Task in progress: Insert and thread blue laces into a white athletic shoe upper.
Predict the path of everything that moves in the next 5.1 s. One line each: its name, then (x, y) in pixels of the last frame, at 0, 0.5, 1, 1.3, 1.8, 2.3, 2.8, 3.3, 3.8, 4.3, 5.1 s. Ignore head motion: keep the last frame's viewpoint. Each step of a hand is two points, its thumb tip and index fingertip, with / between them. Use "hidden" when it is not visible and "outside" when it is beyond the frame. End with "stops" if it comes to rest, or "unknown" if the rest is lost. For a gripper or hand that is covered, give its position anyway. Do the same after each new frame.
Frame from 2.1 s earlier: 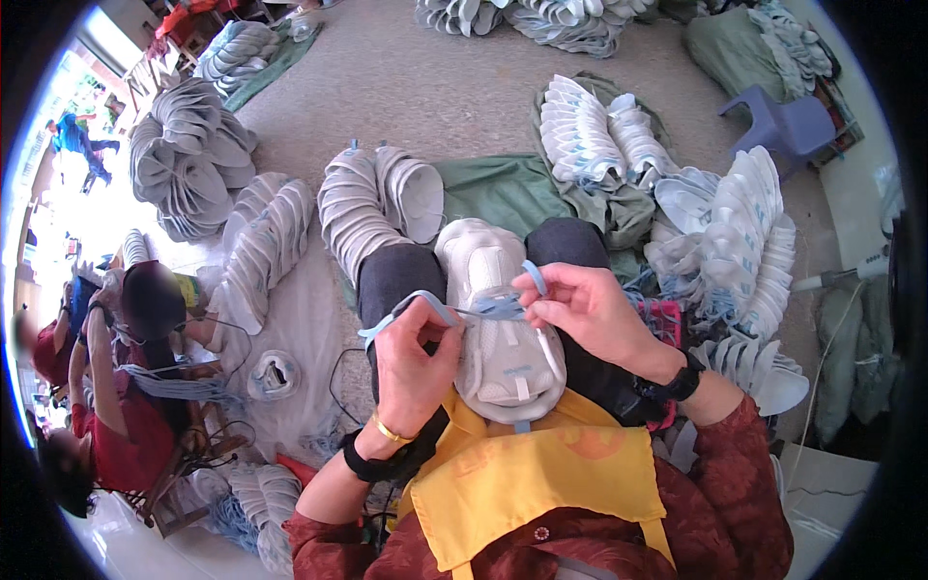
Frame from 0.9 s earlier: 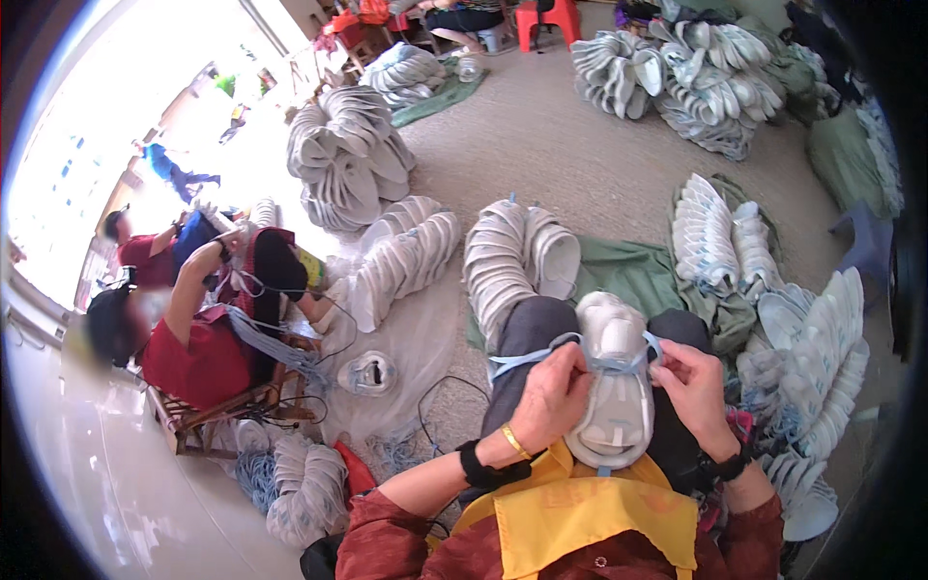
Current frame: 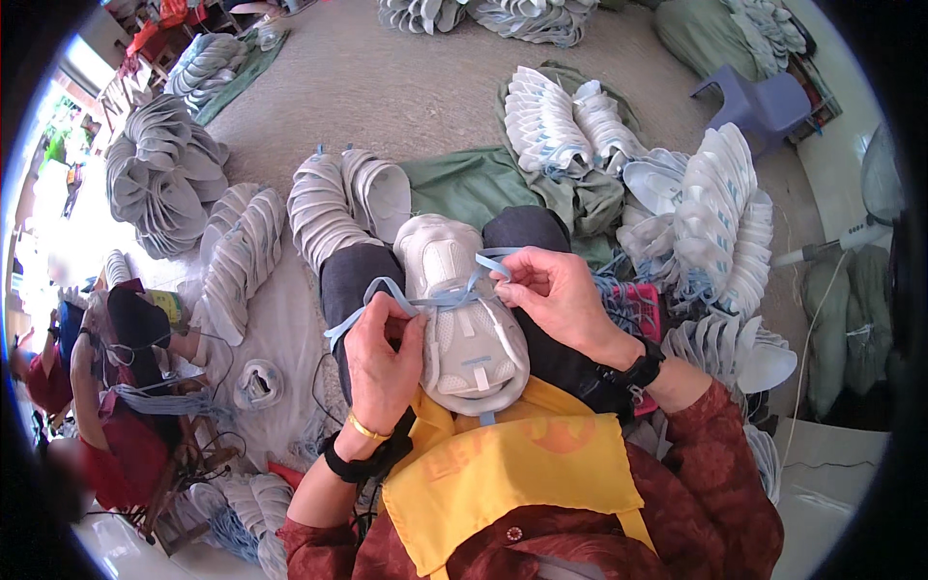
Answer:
light blue shoelace: (451, 297) (449, 297) (453, 297) (452, 298) (451, 297) (432, 303) (433, 304) (432, 307) (459, 305) stops
left hand: (418, 317)/(403, 320) (418, 318)/(399, 321) (420, 318)/(413, 316) (435, 322)/(420, 320) (436, 338)/(424, 315) (433, 327)/(425, 315) (430, 325)/(423, 313) (429, 326)/(423, 314) (439, 305)/(436, 296) (424, 305)/(426, 312) (399, 327)/(385, 312)
right hand: (503, 287)/(495, 274) (491, 295)/(498, 285) (491, 321)/(497, 298) (505, 315)/(500, 301) (496, 315)/(493, 302) (450, 322)/(449, 312) (454, 321)/(449, 310) (459, 319)/(450, 307) (487, 312)/(495, 311) (523, 274)/(532, 295) (546, 306)/(541, 298)

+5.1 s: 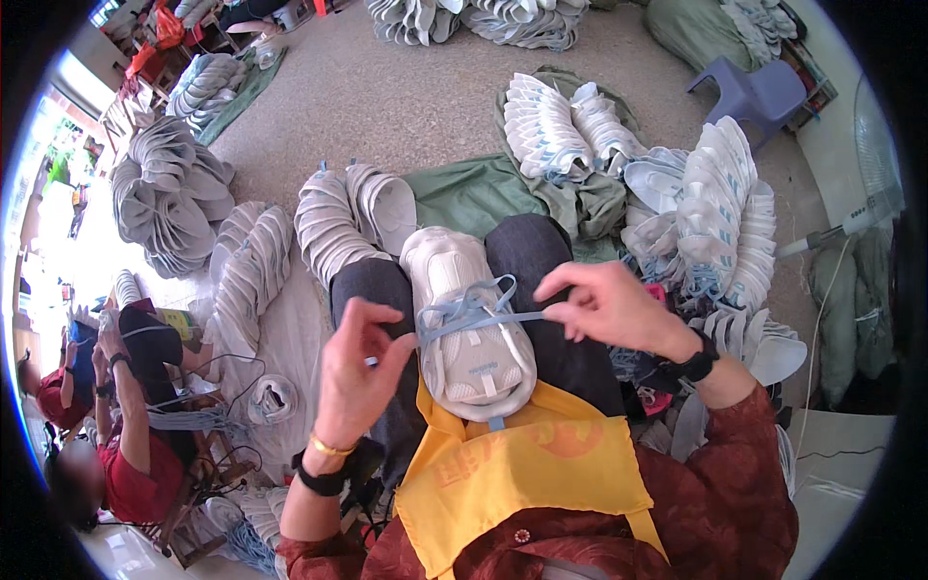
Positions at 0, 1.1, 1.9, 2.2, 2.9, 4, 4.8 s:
left hand: (407, 339)/(393, 325) (438, 346)/(423, 344) (334, 437)/(321, 427) (340, 434)/(330, 426) (422, 364)/(415, 349) (426, 357)/(420, 350) (347, 386)/(340, 388)
right hand: (551, 312)/(546, 303) (502, 317)/(497, 304) (505, 324)/(495, 305) (524, 335)/(520, 322) (521, 332)/(510, 321) (492, 335)/(485, 320) (588, 293)/(582, 286)

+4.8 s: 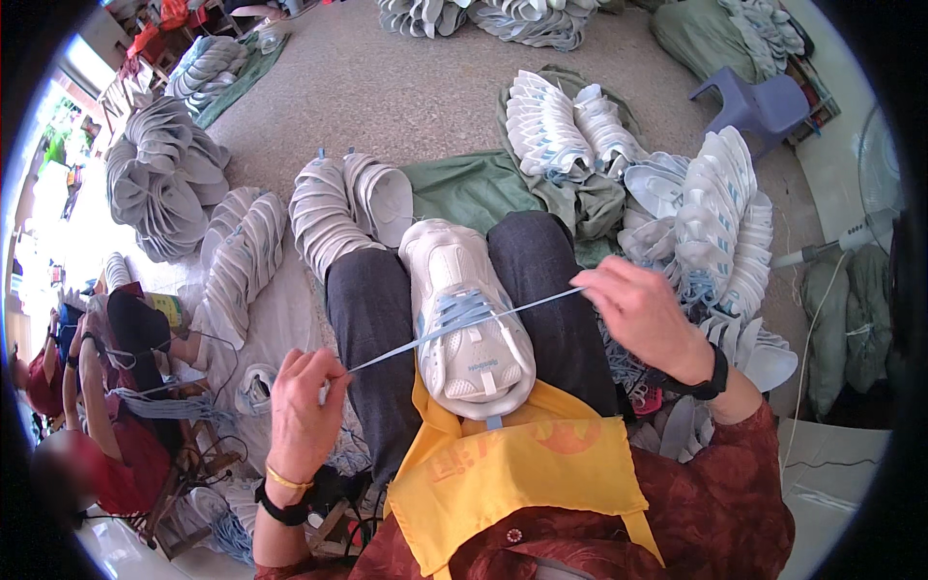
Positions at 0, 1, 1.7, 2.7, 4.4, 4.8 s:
left hand: (342, 378)/(335, 380) (181, 404)/(176, 407) (165, 377)/(160, 378) (396, 348)/(385, 351) (412, 335)/(400, 339) (416, 341)/(404, 344)
right hand: (590, 294)/(585, 286) (739, 240)/(730, 231) (691, 235)/(692, 247) (504, 293)/(491, 287) (508, 310)/(517, 301) (511, 308)/(524, 296)

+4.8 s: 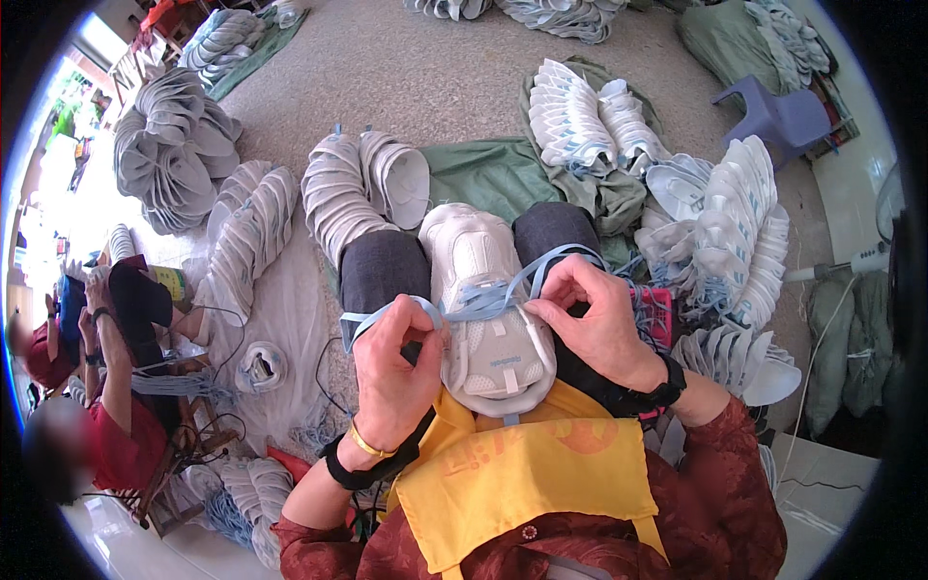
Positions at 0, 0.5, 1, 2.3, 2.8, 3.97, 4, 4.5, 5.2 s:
left hand: (433, 331)/(420, 334) (430, 325)/(418, 330) (446, 321)/(430, 320) (453, 343)/(450, 327) (445, 334)/(443, 314) (330, 357)/(315, 334) (349, 348)/(333, 319) (439, 325)/(434, 315) (457, 342)/(445, 339)
right hand: (534, 302)/(548, 291) (532, 307)/(539, 296) (534, 320)/(531, 303) (472, 336)/(476, 329) (543, 339)/(549, 325) (685, 277)/(676, 271) (662, 282)/(652, 272) (576, 343)/(581, 339) (526, 278)/(537, 279)

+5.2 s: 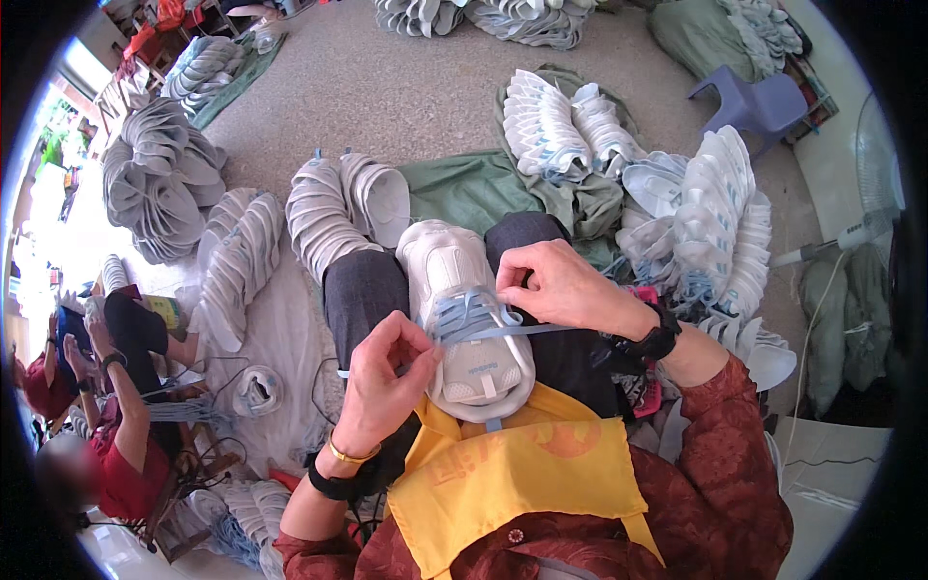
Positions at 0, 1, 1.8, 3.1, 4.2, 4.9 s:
light blue shoelace: (465, 319) (463, 318) (463, 321) (459, 319) (456, 319) (444, 322)
left hand: (438, 353)/(425, 351) (439, 370)/(421, 364) (320, 447)/(296, 437) (334, 256)/(331, 245) (370, 314)/(355, 316) (344, 329)/(335, 320)
right hand: (500, 287)/(511, 287) (545, 309)/(544, 307) (526, 338)/(527, 327) (553, 354)/(541, 354) (652, 322)/(644, 322) (479, 368)/(467, 357)

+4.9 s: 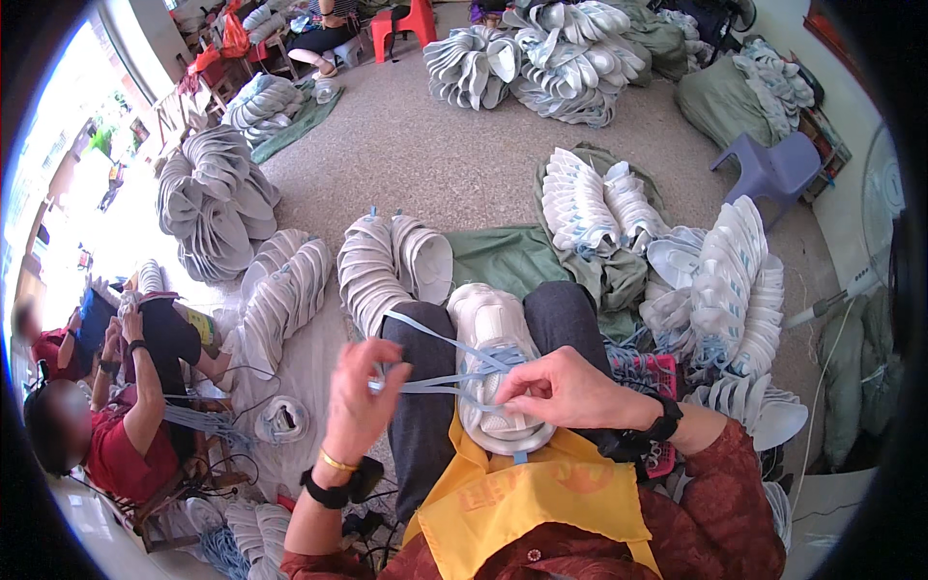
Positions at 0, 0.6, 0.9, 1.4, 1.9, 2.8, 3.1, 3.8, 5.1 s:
light blue shoelace: (486, 367) (490, 360) (497, 359) (500, 357) (504, 354) (498, 348) (504, 360) (506, 361) (489, 375)
left hand: (397, 365)/(391, 355) (487, 399)/(483, 397) (482, 393)/(473, 394) (487, 384)/(483, 378) (496, 381)/(499, 375) (497, 384)/(511, 363) (474, 384)/(478, 368) (392, 340)/(393, 332) (453, 393)/(448, 387)
right hand: (512, 406)/(502, 398) (515, 392)/(515, 375) (525, 437)/(527, 411) (531, 429)/(522, 418) (528, 426)/(528, 417) (531, 384)/(530, 375) (550, 380)/(550, 370) (651, 290)/(639, 289) (487, 366)/(476, 368)

